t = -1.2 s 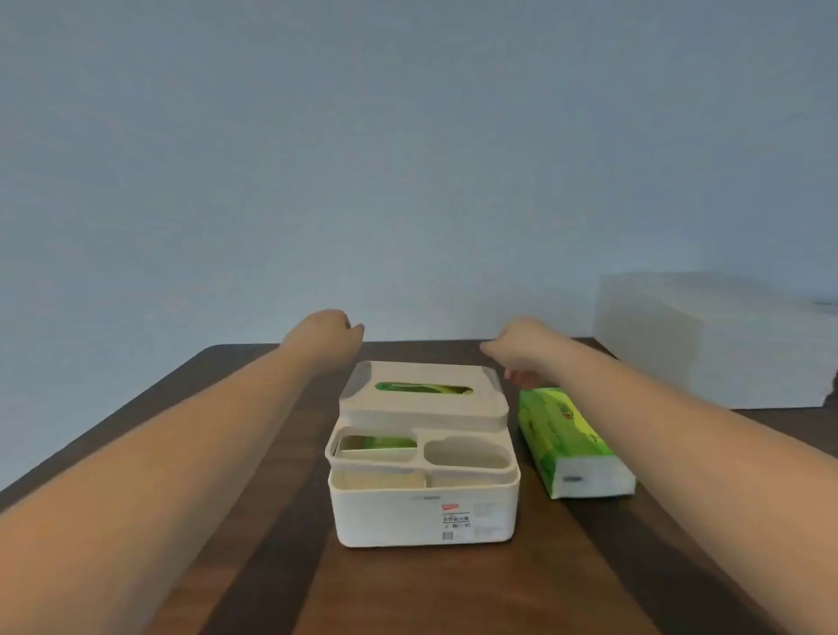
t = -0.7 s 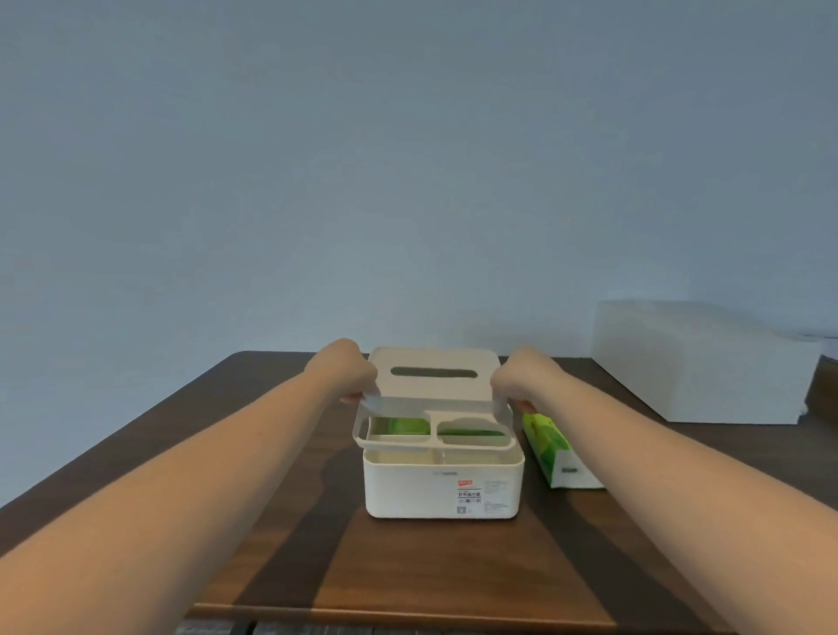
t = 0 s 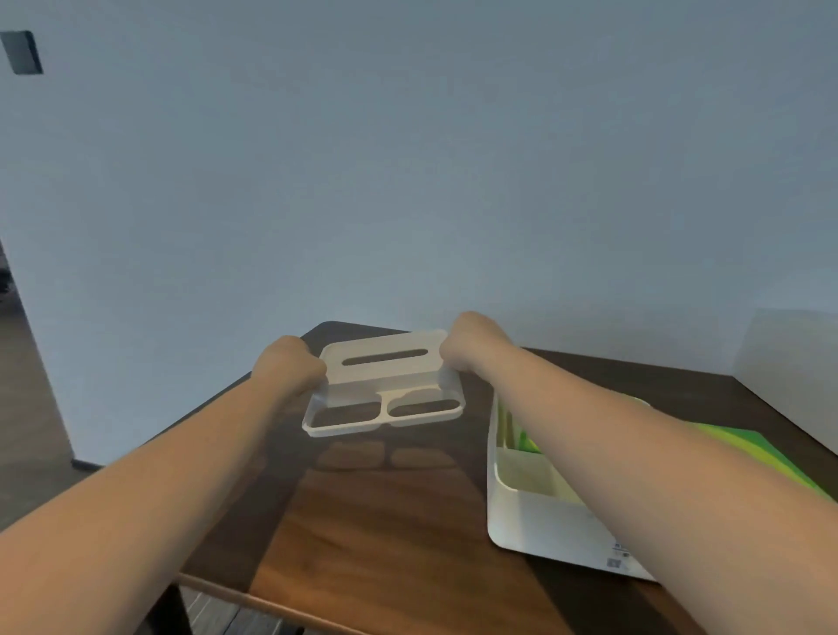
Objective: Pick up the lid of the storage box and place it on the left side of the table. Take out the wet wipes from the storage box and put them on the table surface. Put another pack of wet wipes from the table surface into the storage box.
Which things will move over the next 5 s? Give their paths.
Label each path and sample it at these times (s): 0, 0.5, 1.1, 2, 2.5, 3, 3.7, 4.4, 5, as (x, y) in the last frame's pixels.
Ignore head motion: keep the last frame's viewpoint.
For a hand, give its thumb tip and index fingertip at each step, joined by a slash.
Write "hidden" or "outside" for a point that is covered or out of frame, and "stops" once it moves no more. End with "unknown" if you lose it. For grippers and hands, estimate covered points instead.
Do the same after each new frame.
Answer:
white slotted lid: (385, 381) (360, 428) stops
thin green wet wipes pack: (526, 437) (526, 437) (526, 437) (575, 415) (552, 333) (496, 376) (484, 396) (495, 403) (495, 403)
thick green wet wipes pack: (759, 456) (759, 456) (759, 456) (722, 496) (722, 482) (650, 347) (593, 428) stops
left hand: (304, 379)/(309, 380) (284, 408)/(282, 416) (348, 352)/(342, 359) (549, 385)/(541, 389) (503, 315)/(505, 326) (460, 363)/(464, 370) (454, 385)/(455, 386) (358, 374)/(348, 371) (310, 402)/(303, 389)
right hand: (458, 354)/(461, 359) (418, 410)/(423, 406) (450, 367)/(447, 374) (641, 466)/(686, 426) (688, 456)/(712, 418) (613, 346)/(625, 271) (561, 454)/(515, 384) (444, 370)/(443, 341) (397, 423)/(410, 407)

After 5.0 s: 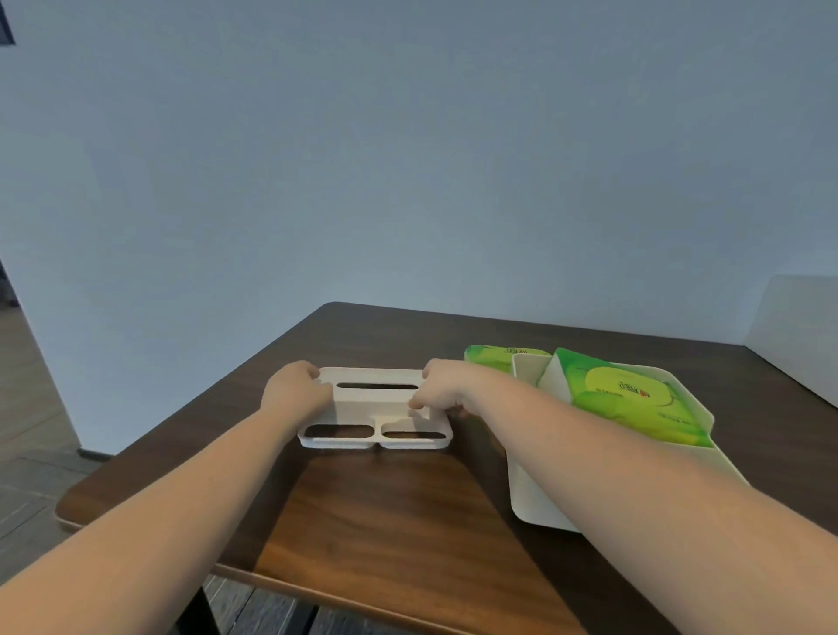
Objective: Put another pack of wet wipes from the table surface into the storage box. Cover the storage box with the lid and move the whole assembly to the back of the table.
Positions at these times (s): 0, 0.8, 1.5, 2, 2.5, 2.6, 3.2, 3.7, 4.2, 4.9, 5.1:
white slotted lid: (376, 407) (464, 339) (563, 397) (561, 408) (559, 403) (560, 402) (564, 391) (561, 386) (558, 386) (650, 361) (679, 348)
white storage box: (596, 465) (596, 465) (596, 465) (596, 465) (596, 465) (596, 465) (608, 480) (604, 477) (605, 478) (709, 422) (734, 394)
thick green wet wipes pack: (628, 398) (628, 398) (628, 398) (628, 398) (628, 398) (628, 398) (628, 398) (630, 400) (638, 403) (743, 352) (758, 329)
left hand: (321, 382)/(313, 369) (385, 330)/(387, 328) (515, 365)/(515, 358) (507, 385)/(526, 394) (502, 373)/(516, 383) (502, 373)/(518, 383) (550, 410)/(542, 435) (528, 420)/(519, 445) (514, 436)/(518, 460) (634, 375)/(631, 398) (661, 356)/(661, 370)
right hand: (413, 401)/(425, 384) (572, 335)/(570, 334) (691, 388)/(684, 398) (704, 415)/(716, 419) (693, 405)/(701, 410) (692, 403)/(696, 410) (677, 421)/(692, 449) (686, 458)/(684, 468) (731, 497)/(714, 490) (825, 449)/(826, 439) (831, 416)/(830, 401)

